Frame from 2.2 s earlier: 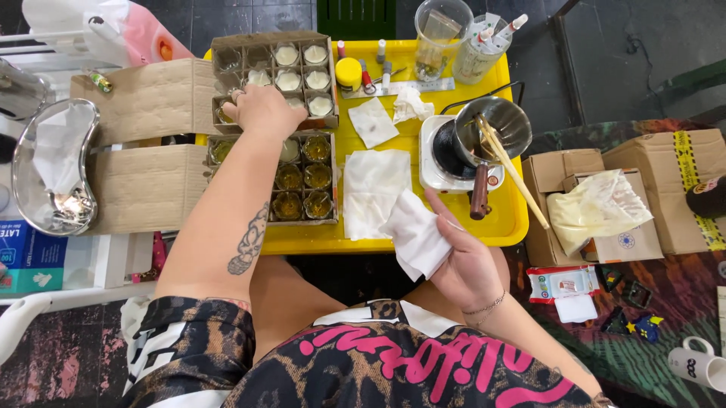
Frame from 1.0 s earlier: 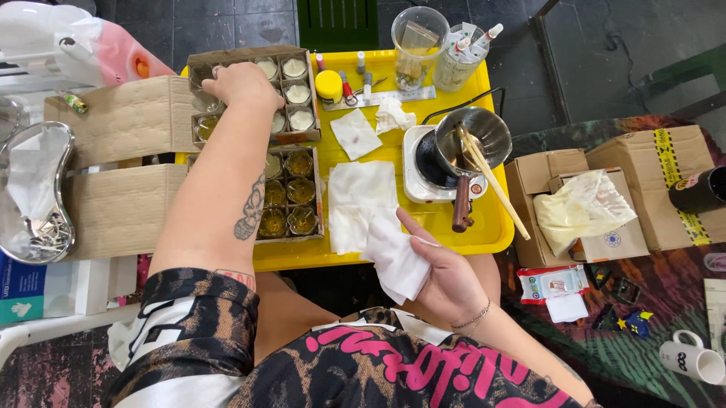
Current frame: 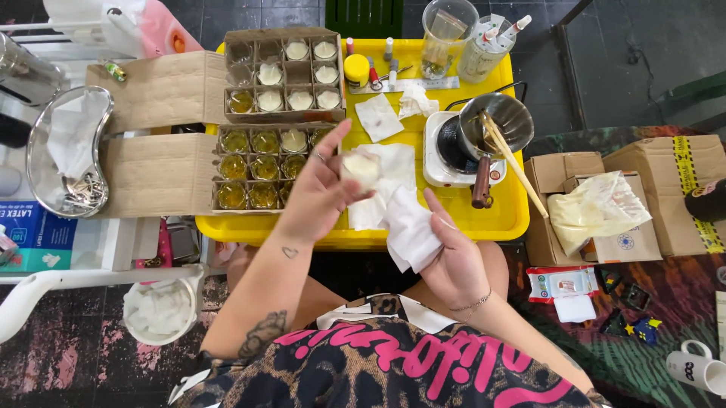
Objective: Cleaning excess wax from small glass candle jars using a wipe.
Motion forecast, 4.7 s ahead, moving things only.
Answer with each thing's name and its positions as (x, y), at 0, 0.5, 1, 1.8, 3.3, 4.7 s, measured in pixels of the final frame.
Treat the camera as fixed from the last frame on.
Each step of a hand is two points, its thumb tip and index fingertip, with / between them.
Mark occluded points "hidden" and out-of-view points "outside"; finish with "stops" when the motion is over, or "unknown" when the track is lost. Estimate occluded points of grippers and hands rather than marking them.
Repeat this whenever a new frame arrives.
white wipe: (411, 230) (421, 196) (415, 208) (399, 220) (402, 232) (393, 244)
small glass jar with white wax: (361, 170) (394, 218) (381, 210) (368, 210) (363, 196) (371, 220)
left hand: (355, 183)/(345, 126) (403, 244)/(396, 200) (364, 202)/(375, 197) (358, 193)/(361, 201) (353, 191)/(350, 181) (369, 211)/(368, 204)
right hand: (436, 215)/(423, 189) (441, 195)/(442, 154) (435, 205)/(453, 159) (412, 231)/(422, 196) (431, 205)/(420, 170) (396, 219)/(373, 216)

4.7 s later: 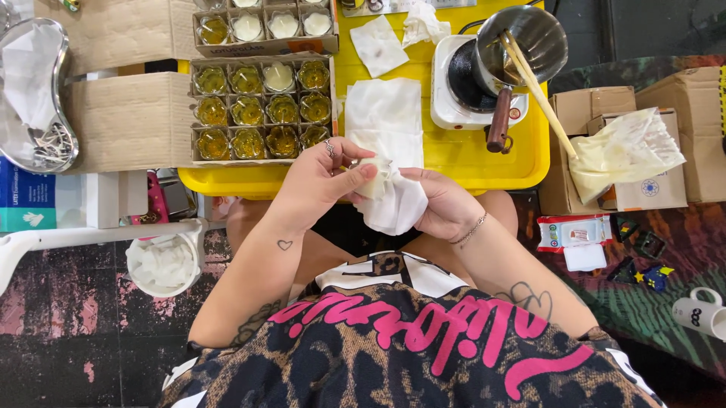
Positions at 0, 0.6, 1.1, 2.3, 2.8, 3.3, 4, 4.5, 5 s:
white wipe: (397, 204) (386, 211) (388, 216) (412, 180) (401, 168) (393, 165) (396, 179) (397, 194) (398, 200)
small glass jar with white wax: (372, 178) (375, 178) (381, 180) (350, 152) (363, 166) (358, 154) (363, 151) (366, 155) (367, 157)
left hand: (369, 168)/(369, 160) (372, 171)/(368, 161) (374, 184)/(371, 162) (351, 175)/(348, 124) (356, 173)/(359, 151) (354, 154)/(352, 144) (364, 157)/(352, 140) (369, 165)/(354, 140) (375, 177)/(352, 148)
right hand: (400, 177)/(375, 173) (394, 184)/(392, 171) (395, 186)/(382, 175) (428, 204)/(414, 133) (406, 178)/(442, 116) (401, 186)/(443, 131) (402, 187)/(416, 129) (408, 184)/(391, 145) (409, 185)/(380, 151)

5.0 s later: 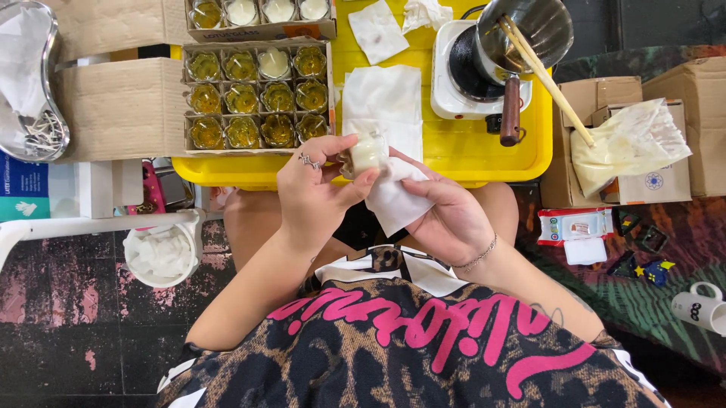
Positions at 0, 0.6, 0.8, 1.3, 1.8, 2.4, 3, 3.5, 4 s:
white wipe: (398, 197) (405, 188) (423, 176) (440, 153) (421, 139) (400, 136) (391, 146) (391, 135) (406, 138)
small glass jar with white wax: (366, 153) (363, 150) (358, 146) (365, 156) (353, 135) (352, 121) (345, 128) (333, 106) (328, 98)
left hand: (374, 173)/(350, 143) (369, 178)/(345, 149) (355, 173)/(333, 137) (367, 188)/(357, 126) (345, 155)/(355, 117) (331, 127)/(358, 108) (320, 128)/(352, 115) (309, 105)/(348, 98) (312, 96)/(341, 90)
right hand: (409, 182)/(379, 146) (422, 174)/(392, 137) (445, 167)/(417, 123) (456, 158)/(454, 97) (432, 143)/(437, 84) (406, 145)/(409, 98) (410, 152)/(409, 118) (420, 147)/(437, 81) (404, 146)/(429, 96)

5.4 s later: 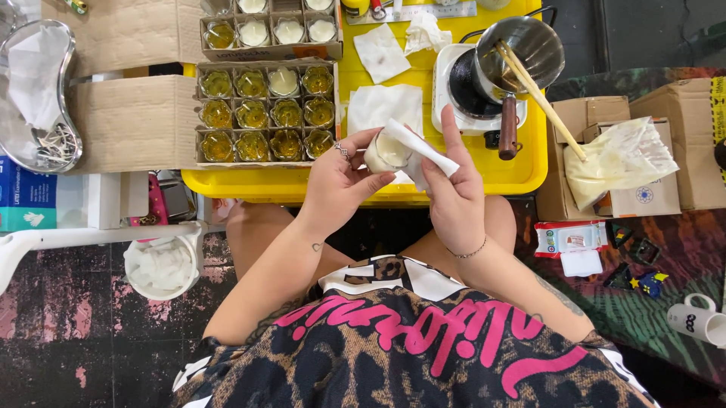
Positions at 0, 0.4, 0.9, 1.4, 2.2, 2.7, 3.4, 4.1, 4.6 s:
white wipe: (422, 152) (418, 158) (439, 147) (435, 179) (442, 200) (438, 201) (442, 200) (444, 197) (449, 173)
small glass jar with white wax: (388, 152) (382, 155) (381, 164) (344, 142) outside (299, 8) stops
small glass jar with white wax: (252, 3) (252, 3) (252, 3) (252, 3) (252, 3) (252, 3) outside outside (374, 154)
left hand: (391, 177)/(384, 131) (392, 174)/(378, 131) (385, 178)/(368, 150) (363, 157)/(331, 124) (310, 7)/outside outside (280, 23)/(247, 3) (269, 11)/outside (381, 167)/(379, 116)
right hand: (426, 162)/(448, 110) (424, 170)/(454, 119) (448, 156)/(468, 103) (448, 183)/(468, 124) (453, 202)/(454, 165) (448, 202)/(452, 164) (453, 203)/(453, 166) (456, 198)/(457, 160) (461, 175)/(463, 137)

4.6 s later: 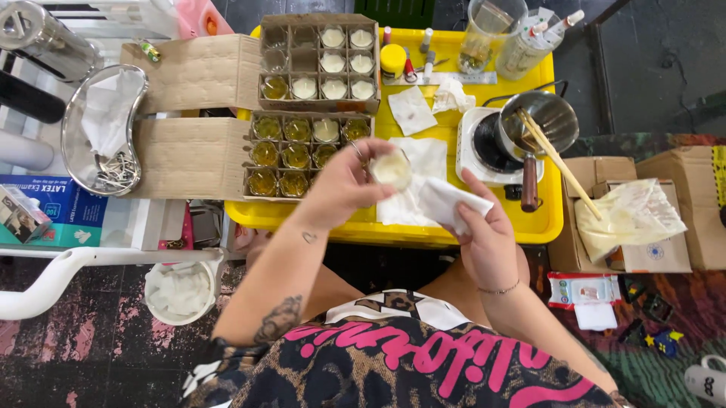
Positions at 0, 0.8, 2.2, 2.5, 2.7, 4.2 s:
white wipe: (451, 204) (446, 204) (430, 221) (429, 222) (429, 223) (460, 247)
small glass jar with white wax: (390, 170) (415, 204) (404, 221) (404, 222) (404, 223) (396, 223)
left hand: (392, 192)/(392, 150) (397, 199)/(405, 176) (395, 221)/(404, 210) (393, 219)/(403, 209) (392, 221)/(402, 209) (379, 223)/(403, 204)
right hand: (462, 207)/(465, 173) (455, 203)/(433, 186) (439, 227)/(422, 217) (437, 229)/(421, 222) (441, 230)/(422, 222) (425, 247)/(438, 238)

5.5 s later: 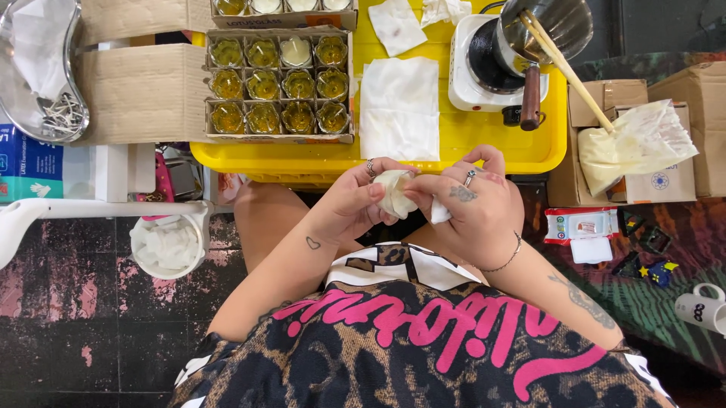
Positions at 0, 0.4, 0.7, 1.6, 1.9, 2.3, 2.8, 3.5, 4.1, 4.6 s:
white wipe: (440, 210) (463, 201) (473, 202) (444, 199) (448, 199) (451, 202) (461, 202) (460, 199) (452, 156) (459, 148)
small glass jar with white wax: (394, 193) (396, 175) (363, 59) (369, 49) stops
small glass jar with white wax: (267, 3) (267, 3) (267, 3) (267, 3) (267, 3) (267, 3) outside outside (372, 123) (392, 122)
left hand: (378, 184)/(404, 170) (363, 172)/(392, 158) (374, 87)/(365, 28) (369, 52)/outside (335, 36)/(290, 7) (262, 11)/outside (277, 33)/(241, 5) outside (333, 100)/(400, 80) (363, 106)/(382, 68)
right hand: (413, 195)/(412, 188) (422, 195)/(434, 171) (452, 189)/(455, 175) (442, 179)/(441, 158) (448, 178)/(442, 159) (452, 181)/(444, 168) (466, 176)/(457, 165) (470, 172)/(458, 165) (461, 164)/(466, 120) (468, 160)/(482, 108)

